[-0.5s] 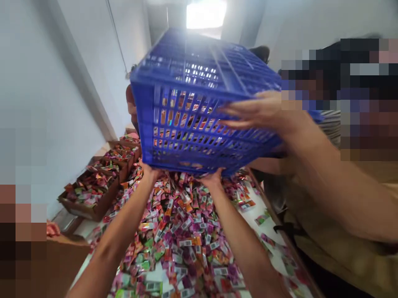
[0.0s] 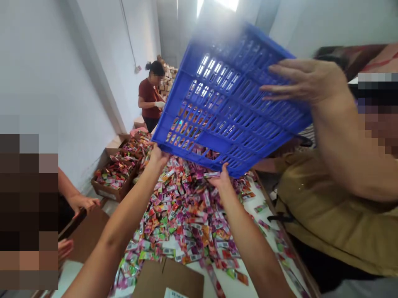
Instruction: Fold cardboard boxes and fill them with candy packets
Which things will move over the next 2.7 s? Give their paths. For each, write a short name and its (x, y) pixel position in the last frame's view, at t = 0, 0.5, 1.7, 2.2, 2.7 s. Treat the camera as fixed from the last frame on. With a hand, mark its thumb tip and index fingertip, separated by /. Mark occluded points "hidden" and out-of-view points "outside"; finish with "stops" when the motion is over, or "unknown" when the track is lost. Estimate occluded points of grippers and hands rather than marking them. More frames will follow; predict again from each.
blue plastic crate: (231, 101) (241, 114) (268, 71) hidden hidden
pile of colorful candy packets: (183, 211) (183, 211) (184, 187) (190, 188) (192, 188)
left hand: (156, 135)/(167, 130) (166, 153)/(173, 149) (182, 244)/(180, 225) (183, 202)/(183, 194) (182, 225)/(178, 209)
right hand: (224, 160)/(212, 162) (237, 178)/(226, 179) (200, 154)/(208, 148) (190, 203)/(190, 197) (201, 166)/(205, 164)

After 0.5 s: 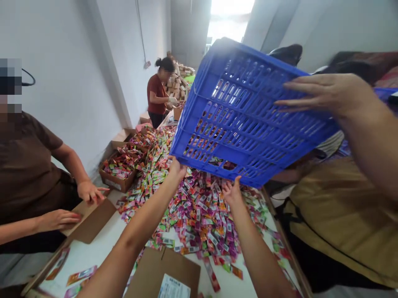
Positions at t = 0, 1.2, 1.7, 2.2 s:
blue plastic crate: (249, 116) (279, 75) hidden hidden
pile of colorful candy packets: (196, 207) (187, 184) (193, 184) (194, 185)
left hand: (173, 148)/(180, 144) (181, 237)/(181, 219) (186, 197)/(186, 190) (182, 219)/(179, 204)
right hand: (240, 178)/(229, 178) (205, 153)/(213, 147) (192, 199)/(191, 193) (205, 164)/(209, 163)

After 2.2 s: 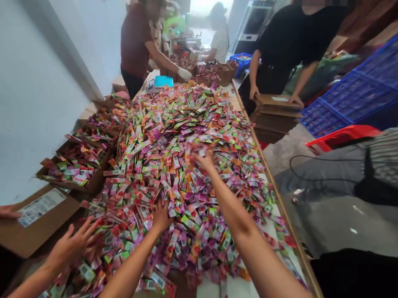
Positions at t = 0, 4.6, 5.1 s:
pile of colorful candy packets: (183, 178) (196, 177) (184, 187)
left hand: (171, 219)/(166, 200) outside outside
right hand: (197, 150)/(202, 147) (215, 223)/(211, 203) outside

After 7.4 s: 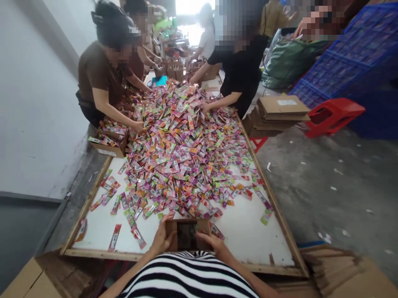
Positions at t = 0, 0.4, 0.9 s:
left hand: (177, 231)/(178, 220) (173, 241)/(176, 236) (179, 231)/(175, 221)
right hand: (202, 250)/(196, 242) (201, 236)/(209, 223) unknown

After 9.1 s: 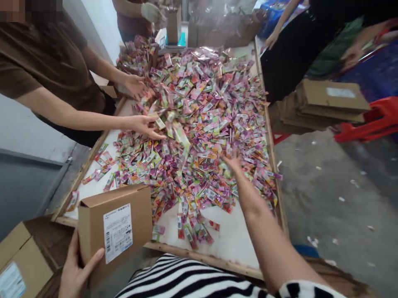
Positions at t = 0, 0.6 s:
brown cardboard box with white label: (116, 229) (133, 214)
left hand: (103, 241)/(80, 225) (121, 224)/(100, 206)
right hand: (221, 152)/(231, 147) (204, 208)/(198, 192)

